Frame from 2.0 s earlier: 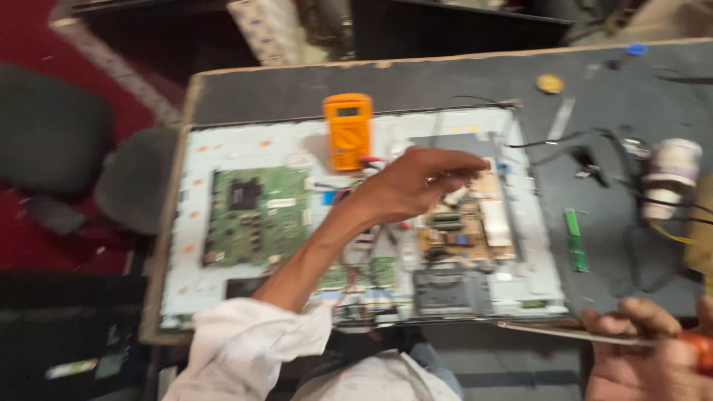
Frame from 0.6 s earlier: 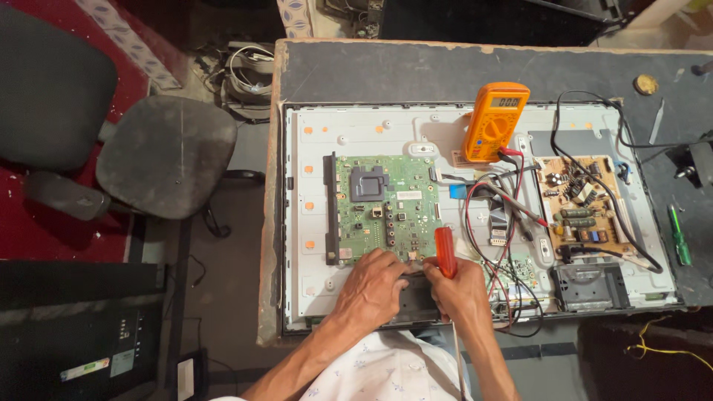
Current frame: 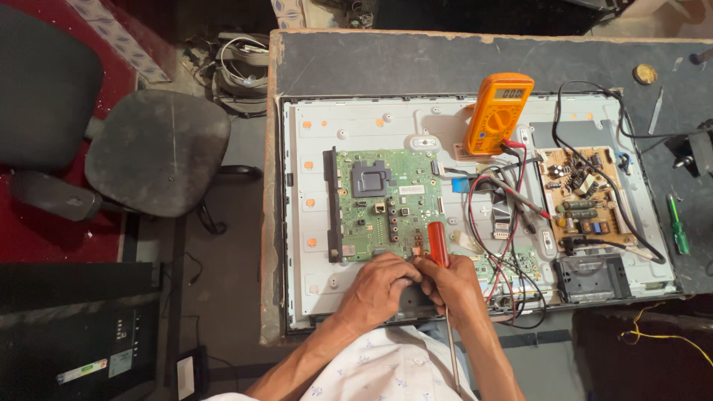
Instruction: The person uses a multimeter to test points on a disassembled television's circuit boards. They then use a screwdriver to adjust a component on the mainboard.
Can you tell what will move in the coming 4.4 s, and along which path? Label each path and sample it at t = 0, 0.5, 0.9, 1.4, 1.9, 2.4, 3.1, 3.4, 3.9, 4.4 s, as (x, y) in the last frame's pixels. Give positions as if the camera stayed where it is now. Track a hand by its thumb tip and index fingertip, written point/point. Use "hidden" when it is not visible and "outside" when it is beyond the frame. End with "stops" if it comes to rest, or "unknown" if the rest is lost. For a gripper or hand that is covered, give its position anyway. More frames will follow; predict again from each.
left hand: (404, 281)/(411, 278) (394, 264)/(410, 251) (401, 270)/(407, 262) (401, 272)/(406, 266) (397, 268)/(407, 263) (391, 265)/(406, 256) (400, 267)/(404, 263) (398, 266)/(406, 265) (395, 270)/(407, 261) (404, 275)/(409, 270)

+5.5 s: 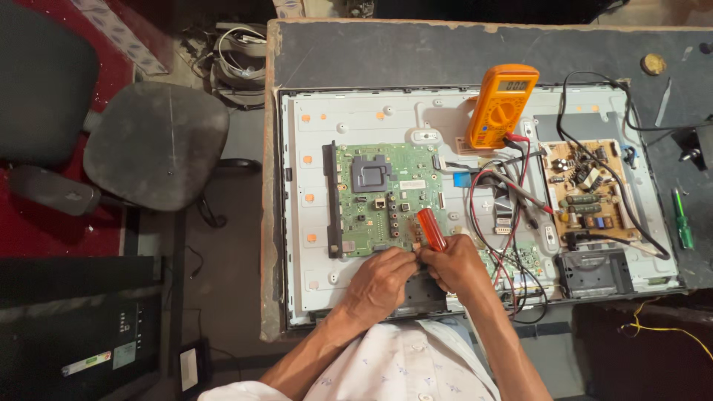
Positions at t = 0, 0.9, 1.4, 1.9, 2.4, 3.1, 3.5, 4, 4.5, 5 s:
red-handled screwdriver: (436, 239) (443, 246) (439, 241) (435, 238) (434, 237) (429, 241) (423, 241) (448, 255) (434, 248) (435, 247)
left hand: (405, 274)/(415, 265) (405, 276)/(416, 266) (400, 273)/(412, 260) (401, 269)/(408, 258) (404, 271)/(409, 263) (399, 273)/(407, 268) (404, 271)/(407, 268) (409, 250)/(411, 245) (408, 247)/(410, 242) (409, 246)/(410, 236)
right hand: (420, 249)/(431, 267) (422, 255)/(425, 267) (420, 248)/(421, 256) (417, 245)/(419, 255) (417, 243)/(423, 258) (414, 246)/(424, 266) (412, 252)/(418, 267) (429, 259)/(425, 258) (416, 255)/(411, 256) (417, 253)/(412, 256)

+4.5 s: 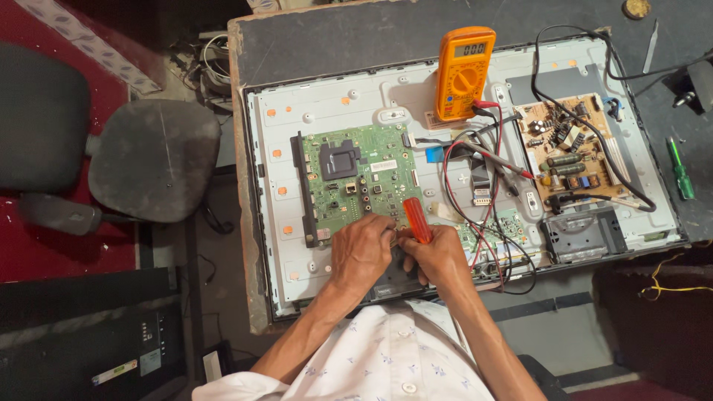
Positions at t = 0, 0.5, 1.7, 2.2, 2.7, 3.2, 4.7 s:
red-handled screwdriver: (420, 231) (421, 229) (413, 227) (415, 226) (415, 225) (414, 224) (405, 227)

